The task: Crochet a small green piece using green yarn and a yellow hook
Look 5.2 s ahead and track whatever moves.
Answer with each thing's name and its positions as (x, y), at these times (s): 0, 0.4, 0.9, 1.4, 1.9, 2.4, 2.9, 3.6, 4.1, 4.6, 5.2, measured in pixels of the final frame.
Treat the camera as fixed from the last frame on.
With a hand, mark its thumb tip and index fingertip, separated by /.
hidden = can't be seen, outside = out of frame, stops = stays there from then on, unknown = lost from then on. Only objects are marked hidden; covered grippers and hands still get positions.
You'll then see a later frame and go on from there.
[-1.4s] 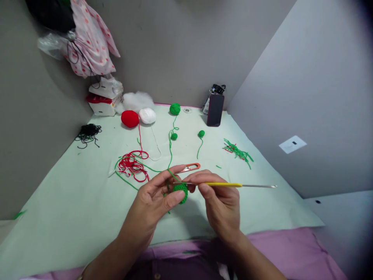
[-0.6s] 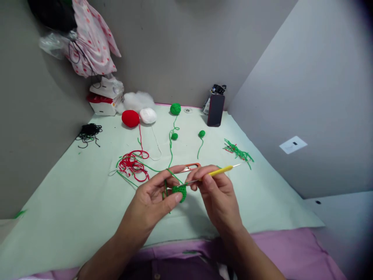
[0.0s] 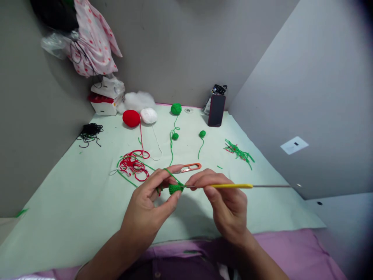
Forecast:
yellow-handled crochet hook: (230, 186) (225, 236) (231, 200) (218, 169) (227, 187) (203, 233) (226, 184) (221, 181) (221, 190) (224, 174) (241, 202)
small green crochet piece: (175, 189) (175, 187) (177, 189) (179, 191) (177, 190) (178, 186) (180, 194) (184, 198) (185, 198) (177, 190) (176, 192)
left hand: (179, 191)/(184, 172) (180, 187)/(179, 166) (182, 185)/(180, 166) (183, 187)/(183, 169) (179, 190)/(182, 170) (179, 186)/(178, 166) (183, 186)/(183, 168) (189, 194)/(190, 168) (187, 191)/(182, 161) (183, 188)/(178, 162) (181, 184)/(179, 164)
right hand: (204, 185)/(193, 187) (190, 200)/(179, 198) (202, 191)/(189, 191) (208, 170)/(200, 178) (203, 185)/(192, 191) (187, 197)/(173, 197) (203, 185)/(195, 188) (200, 181)/(192, 183) (194, 186)/(189, 186) (204, 178)/(196, 182) (205, 192)/(194, 189)

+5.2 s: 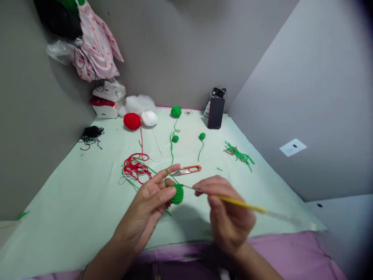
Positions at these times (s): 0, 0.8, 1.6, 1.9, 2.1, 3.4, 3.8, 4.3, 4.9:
yellow-handled crochet hook: (240, 203) (233, 196) (224, 188) (232, 190) (219, 189) (234, 182) (234, 186) (234, 190) (229, 189)
small green crochet piece: (177, 194) (177, 192) (181, 194) (175, 192) (185, 198) stops
left hand: (182, 186)/(180, 166) (181, 187)/(177, 166) (187, 188)/(183, 167) (182, 184)/(186, 171) (188, 188)/(187, 170) (187, 186)/(184, 178) (186, 186)/(180, 185) (186, 187)/(181, 186) (189, 188)/(184, 181)
right hand: (206, 194)/(195, 191) (204, 190)/(196, 190) (196, 187)/(186, 186) (205, 188)/(196, 184) (197, 186)/(190, 186) (212, 181)/(203, 181) (210, 185)/(200, 186) (207, 187)/(198, 189) (206, 188)/(198, 188)

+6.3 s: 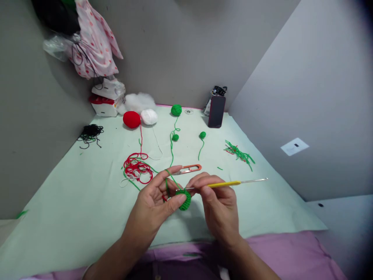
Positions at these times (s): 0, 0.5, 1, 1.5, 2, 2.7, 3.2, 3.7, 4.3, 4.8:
yellow-handled crochet hook: (223, 184) (223, 188) (225, 181) (227, 184) (227, 185) (226, 191) (223, 186) (224, 185) (223, 184) (227, 185)
left hand: (187, 193)/(182, 169) (188, 191)/(183, 174) (184, 186)/(182, 177) (182, 184)/(180, 184) (181, 182)/(178, 186) (179, 183)/(177, 189) (184, 189)/(179, 188) (181, 186)/(176, 183) (183, 188)/(178, 173) (183, 188)/(175, 169)
right hand: (203, 186)/(195, 189) (201, 183)/(196, 184) (206, 180)/(199, 182) (206, 183)/(197, 186) (205, 184)/(197, 187) (201, 187)/(194, 190) (202, 185)/(195, 186) (204, 184)/(197, 186) (205, 183)/(197, 186) (206, 185)/(197, 189)

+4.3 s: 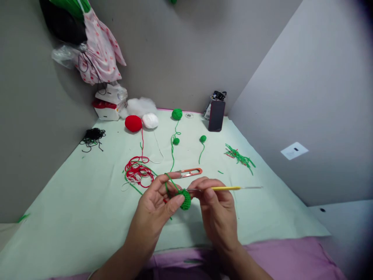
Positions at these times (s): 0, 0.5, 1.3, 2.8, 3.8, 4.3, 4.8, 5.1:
yellow-handled crochet hook: (224, 188) (228, 190) (227, 194) (232, 192) (223, 177) (223, 226) (227, 192) (218, 190)
left hand: (185, 192)/(179, 177) (185, 192)/(177, 173) (184, 192)/(172, 167) (183, 193)/(186, 171) (186, 195)/(182, 170) (187, 194)/(183, 171) (181, 189)/(180, 170) (186, 195)/(186, 174)
right hand: (206, 188)/(199, 190) (207, 189)/(199, 193) (203, 192)/(192, 196) (208, 189)/(201, 189) (208, 181)/(201, 189) (196, 199)/(185, 198) (204, 189)/(196, 191) (197, 188)/(190, 190)

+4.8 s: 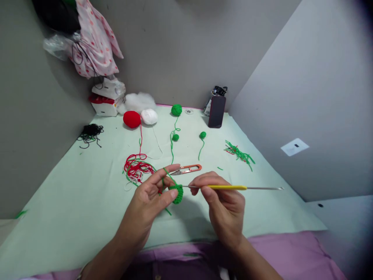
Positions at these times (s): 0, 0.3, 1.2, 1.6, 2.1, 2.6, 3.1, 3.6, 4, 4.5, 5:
yellow-handled crochet hook: (227, 187) (217, 186) (216, 172) (225, 177) (217, 240) (229, 181) (222, 174) (218, 188) (220, 172) (231, 189) (230, 178)
small green crochet piece: (177, 194) (183, 197) (181, 195) (180, 195) (179, 189) (185, 197) (178, 199) (185, 195) (183, 197) (180, 193) (182, 194)
left hand: (180, 184)/(178, 166) (184, 190)/(185, 170) (183, 191)/(182, 169) (184, 192)/(183, 169) (185, 190)/(182, 168) (186, 188)/(186, 168) (184, 196)/(192, 170) (194, 195)/(194, 170) (188, 194)/(188, 171) (183, 193)/(184, 189) (184, 191)/(184, 187)
right hand: (203, 185)/(195, 187) (196, 184)/(189, 186) (204, 173)/(198, 181) (205, 180)/(197, 187) (190, 197)/(178, 198) (207, 185)/(198, 188) (208, 176)/(201, 184) (199, 184)/(192, 187) (209, 175)/(201, 183) (205, 188)/(194, 190) (212, 181)/(201, 185)

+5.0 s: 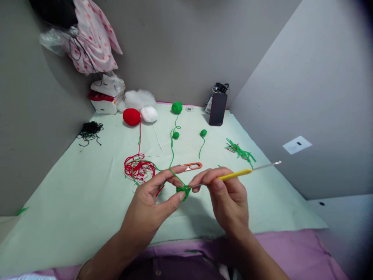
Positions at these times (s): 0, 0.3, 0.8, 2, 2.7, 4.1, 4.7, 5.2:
yellow-handled crochet hook: (233, 176) (237, 191) (225, 229) (235, 178) (221, 168) (235, 189) (236, 212) (220, 237)
left hand: (185, 189)/(185, 185) (185, 188)/(185, 174) (190, 189)/(184, 166) (186, 183)/(189, 169) (189, 191)/(186, 163) (185, 186)/(183, 165) (185, 185)/(181, 167) (186, 185)/(179, 164)
right hand: (214, 179)/(203, 184) (209, 191)/(198, 192) (191, 201)/(181, 196) (211, 181)/(202, 182) (209, 170)/(201, 179) (208, 186)/(196, 189) (201, 199)/(189, 198) (193, 197)/(181, 196)

